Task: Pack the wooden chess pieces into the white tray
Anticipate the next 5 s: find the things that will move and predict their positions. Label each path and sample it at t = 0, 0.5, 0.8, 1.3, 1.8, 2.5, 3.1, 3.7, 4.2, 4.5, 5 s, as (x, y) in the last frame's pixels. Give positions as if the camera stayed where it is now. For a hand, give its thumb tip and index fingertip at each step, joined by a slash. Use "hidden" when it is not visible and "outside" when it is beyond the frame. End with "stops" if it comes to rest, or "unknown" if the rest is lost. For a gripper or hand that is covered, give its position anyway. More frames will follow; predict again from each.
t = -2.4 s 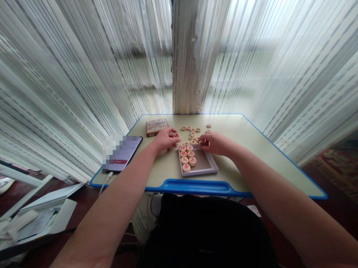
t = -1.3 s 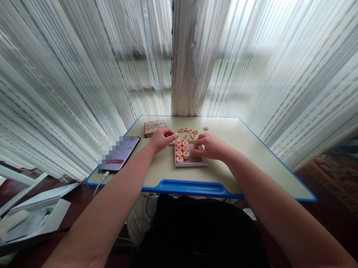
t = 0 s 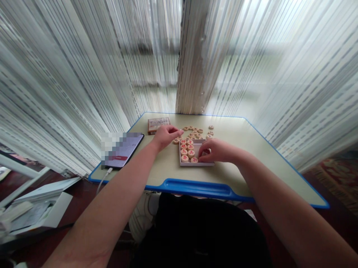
wooden chess piece with red character: (176, 141) (176, 141) (176, 141) hidden hidden (184, 136) (192, 141) (194, 138) (197, 146) (192, 157) (191, 158)
left hand: (185, 132)/(180, 135) (185, 133)/(180, 135) (186, 134)/(181, 136) (186, 136)/(180, 136) (187, 136)/(181, 136) (189, 140)/(184, 135) (196, 149)/(193, 141) (194, 143)/(192, 139) (188, 144)/(193, 135) (185, 143)/(190, 142) (185, 140)/(187, 140)
right hand: (200, 159)/(199, 159) (198, 161)/(197, 158) (198, 160)/(197, 156) (197, 160)/(196, 159) (196, 160)/(196, 160) (197, 146)/(200, 149) (194, 140)/(198, 146) (196, 140)/(195, 137) (197, 149)/(198, 146) (195, 159)/(194, 156) (195, 160)/(194, 158)

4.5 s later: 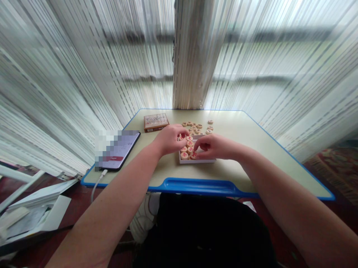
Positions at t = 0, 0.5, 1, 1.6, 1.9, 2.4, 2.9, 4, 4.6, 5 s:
white tray: (197, 150) (197, 150) (197, 150) (197, 150) (196, 150) (194, 152) (192, 155) (192, 159) stops
wooden chess piece with red character: (193, 155) (191, 156) (191, 155) (188, 167) stops
left hand: (185, 140)/(189, 138) (185, 136)/(186, 136) (183, 135)/(184, 136) (182, 135)/(184, 136) (180, 133)/(182, 134) (175, 134)/(181, 136) (170, 135)/(179, 134) (175, 134)/(178, 133) (182, 131)/(183, 129) (181, 128)/(182, 129)
right hand: (196, 156)/(195, 152) (195, 157)/(194, 155) (195, 157)/(194, 155) (203, 134)/(200, 135) (204, 135)/(200, 134) (204, 137)/(200, 138) (203, 141)/(197, 141) (210, 135)/(208, 135) (206, 132)/(207, 125) (201, 131)/(201, 123)

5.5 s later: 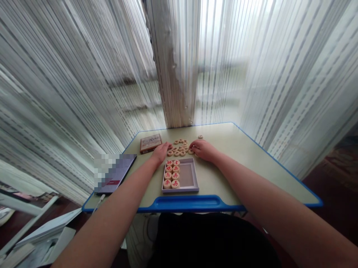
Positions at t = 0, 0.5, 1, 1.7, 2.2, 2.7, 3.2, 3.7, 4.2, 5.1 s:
wooden chess piece with black character: hidden hidden hidden hidden hidden hidden hidden (192, 153) (192, 153) (190, 164)
left hand: (168, 140)/(172, 145) (170, 139)/(172, 144) (180, 143)/(181, 149) (173, 138)/(176, 144) (174, 137)/(176, 148) (176, 140)/(177, 150) (174, 138)/(174, 147) (177, 147)/(170, 154) (179, 154)/(176, 157) (179, 159)/(179, 161)
right hand: (193, 147)/(189, 147) (193, 146)/(190, 147) (197, 142)/(192, 143) (196, 143)/(192, 143) (190, 149)/(188, 149) (193, 149)/(191, 149) (192, 149)/(189, 150) (194, 147)/(193, 148) (192, 149)/(191, 148) (189, 164)/(188, 163)

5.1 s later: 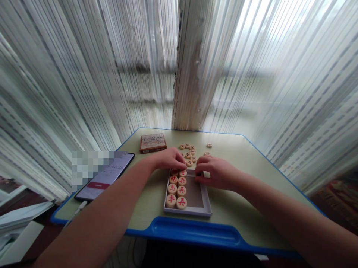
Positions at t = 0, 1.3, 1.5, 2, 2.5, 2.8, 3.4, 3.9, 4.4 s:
left hand: (186, 168)/(185, 170) (186, 169)/(185, 169) (186, 169)/(185, 170) (186, 169)/(185, 170) (186, 169)/(185, 170) (185, 169)/(184, 170) (181, 149)/(181, 152) (177, 153)/(183, 153) (181, 138)/(185, 141)
right hand: (198, 177)/(196, 176) (202, 179)/(197, 178) (201, 179)/(196, 178) (202, 178)/(197, 179) (201, 178)/(197, 177) (200, 175)/(200, 175) (198, 159)/(192, 156) (196, 159)/(191, 156) (207, 145)/(206, 144)

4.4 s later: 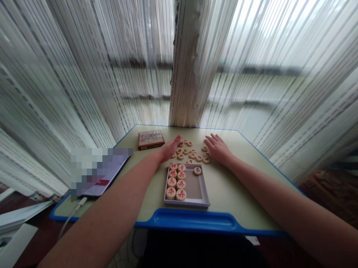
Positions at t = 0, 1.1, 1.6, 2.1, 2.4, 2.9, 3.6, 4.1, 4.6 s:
wooden chess piece with black character: hidden hidden hidden hidden (178, 151) (187, 150) (196, 148) (197, 147) (199, 160)
left hand: (179, 134)/(182, 137) (179, 149)/(180, 147) (182, 149)/(179, 148) (179, 151)/(179, 151) (180, 147)/(180, 149) (188, 148)/(187, 151) (197, 153)/(196, 147) (195, 151)/(198, 143) (198, 163)/(200, 157)
right hand: (204, 141)/(202, 139) (207, 152)/(202, 152) (210, 152)/(206, 152) (203, 152)/(197, 151) (202, 154)/(199, 154) (202, 153)/(202, 152) (198, 150)/(198, 147) (199, 151)/(197, 147) (201, 163)/(200, 160)

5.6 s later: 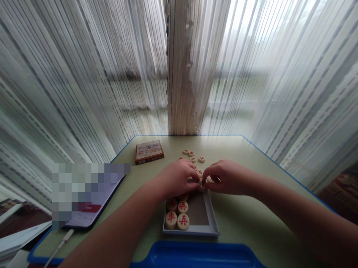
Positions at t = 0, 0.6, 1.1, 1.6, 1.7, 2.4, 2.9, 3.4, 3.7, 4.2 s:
left hand: (201, 186)/(200, 184) (201, 186)/(199, 183) (199, 184)/(199, 182) (190, 165)/(188, 169) (188, 160)/(184, 164) (180, 153)/(172, 165) (177, 156)/(178, 158) (177, 164)/(183, 164) (174, 162)/(181, 161) (180, 162)/(179, 162)
right hand: (208, 185)/(203, 186) (207, 185)/(204, 185) (205, 185)/(203, 183) (204, 185)/(199, 175) (203, 183)/(198, 175) (204, 163)/(201, 164) (208, 164)/(201, 164) (199, 168)/(193, 167) (196, 163)/(189, 163) (196, 164)/(192, 164)

